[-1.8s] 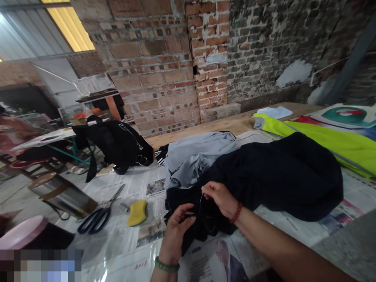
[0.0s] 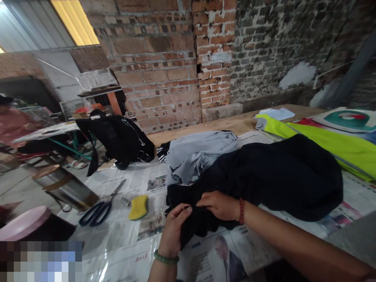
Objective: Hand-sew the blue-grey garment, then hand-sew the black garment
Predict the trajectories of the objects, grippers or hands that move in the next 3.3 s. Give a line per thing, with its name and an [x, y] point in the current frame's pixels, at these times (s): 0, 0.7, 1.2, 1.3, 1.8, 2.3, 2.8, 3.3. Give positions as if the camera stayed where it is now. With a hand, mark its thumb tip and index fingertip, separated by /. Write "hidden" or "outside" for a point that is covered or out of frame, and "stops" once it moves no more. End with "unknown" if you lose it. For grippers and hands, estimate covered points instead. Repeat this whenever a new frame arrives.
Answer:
sewing needle with thread: [197, 206] hidden hidden hidden hidden [197, 207] [197, 166] [207, 156]
left hand: [193, 209]/[192, 209] [195, 208]/[194, 207] [194, 209]/[192, 205] [193, 209]/[191, 203] [193, 208]/[190, 200] [194, 210]/[191, 198] [193, 210]/[191, 198] [193, 209]/[192, 204]
right hand: [204, 207]/[195, 213] [204, 201]/[194, 199] [203, 201]/[199, 191] [210, 189]/[208, 189] [195, 216]/[195, 213] [199, 208]/[197, 213] [197, 169]/[197, 168] [205, 160]/[209, 160]

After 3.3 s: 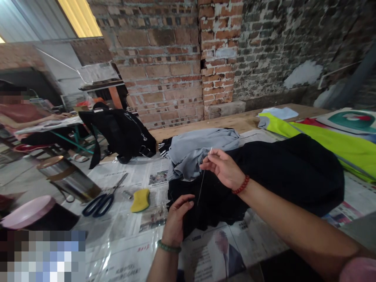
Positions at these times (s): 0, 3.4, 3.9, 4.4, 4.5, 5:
black garment: [263, 175] hidden [264, 160] [281, 170] [283, 172] [260, 183]
sewing needle with thread: [210, 151] hidden hidden [254, 179] [256, 176] [268, 156]

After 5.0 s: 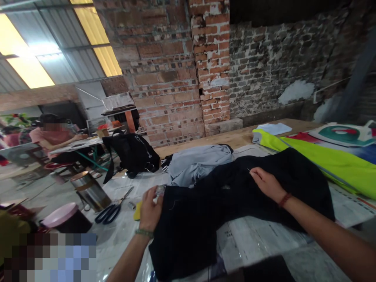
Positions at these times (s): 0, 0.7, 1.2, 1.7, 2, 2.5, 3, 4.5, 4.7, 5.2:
black garment: [242, 194] [244, 180] [249, 190] [240, 199] [249, 206] [245, 201] [243, 193] [239, 196] [239, 196] [242, 192]
sewing needle with thread: [249, 170] hidden hidden [234, 170] [239, 181] hidden hidden hidden [212, 203] [213, 199]
left hand: [163, 195]/[161, 188] [209, 227]/[220, 233] [180, 238]/[191, 242] [166, 203]/[166, 200] [195, 218]/[201, 216] [152, 221]/[163, 212] [217, 205]/[218, 207] [213, 203]/[214, 205] [211, 203]/[214, 204] [209, 204]/[212, 203]
right hand: [252, 174]/[251, 177] [242, 189]/[240, 190] [237, 207]/[240, 215] [237, 174]/[237, 180] [242, 183]/[242, 188] [215, 193]/[213, 193] [217, 193]/[214, 193] [217, 206]/[215, 211] [216, 205]/[212, 208] [214, 190]/[208, 190]

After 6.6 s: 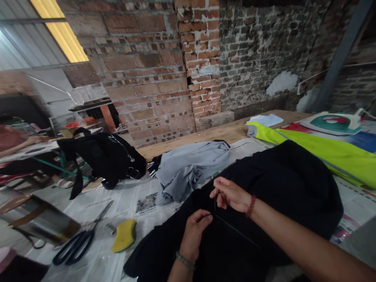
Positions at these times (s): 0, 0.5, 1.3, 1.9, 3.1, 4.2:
black garment: [248, 218] [249, 210] [251, 219] [251, 222] [251, 208] [251, 209]
sewing needle with thread: [214, 182] [213, 157] [210, 207] [212, 213] hidden [211, 216]
right hand: [214, 181]/[215, 186] [213, 158]/[213, 159] [213, 203]/[210, 207] [219, 208]/[211, 216] [218, 224]/[212, 217] [218, 230]/[211, 233]

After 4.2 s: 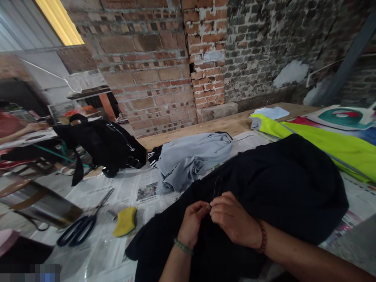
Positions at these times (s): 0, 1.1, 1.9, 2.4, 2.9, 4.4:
black garment: [251, 201] [250, 205] [251, 204] [253, 200] [259, 199] [250, 201]
sewing needle with thread: [210, 207] [211, 138] [211, 146] [219, 188] [220, 190] [217, 218]
left hand: [212, 207]/[213, 209] [212, 207]/[211, 208] [211, 208]/[211, 209] [206, 218]/[208, 213] [131, 234]/[140, 227] [212, 215]/[211, 214]
right hand: [217, 220]/[211, 223] [212, 137]/[212, 135] [212, 147]/[212, 148] [223, 188]/[219, 190] [224, 190]/[219, 192] [222, 223]/[221, 235]

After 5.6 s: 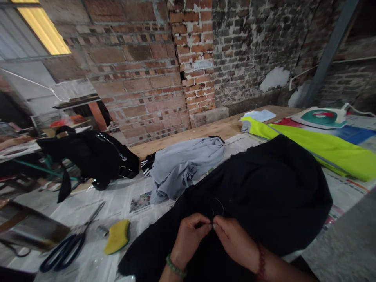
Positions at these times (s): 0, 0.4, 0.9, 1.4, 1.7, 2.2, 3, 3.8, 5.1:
black garment: [242, 204] [245, 196] [246, 199] [244, 206] [245, 208] [244, 224] [245, 211] [243, 211] [244, 199]
sewing needle with thread: [212, 224] [210, 225] [207, 217] [208, 217] [209, 220] [206, 199] [202, 138] [198, 183] [201, 216]
left hand: [211, 225]/[211, 227] [207, 220]/[208, 220] [204, 218]/[209, 218] [206, 223]/[212, 221] [206, 225]/[211, 222] [209, 227]/[210, 226] [203, 220]/[202, 219] [201, 226]/[201, 226] [200, 219]/[200, 223]
right hand: [214, 224]/[216, 237] [224, 203]/[219, 200] [218, 205]/[211, 201] [209, 217]/[207, 220] [209, 216]/[209, 219] [205, 194]/[207, 196] [203, 136]/[203, 136] [199, 181]/[197, 183] [205, 216]/[201, 222]

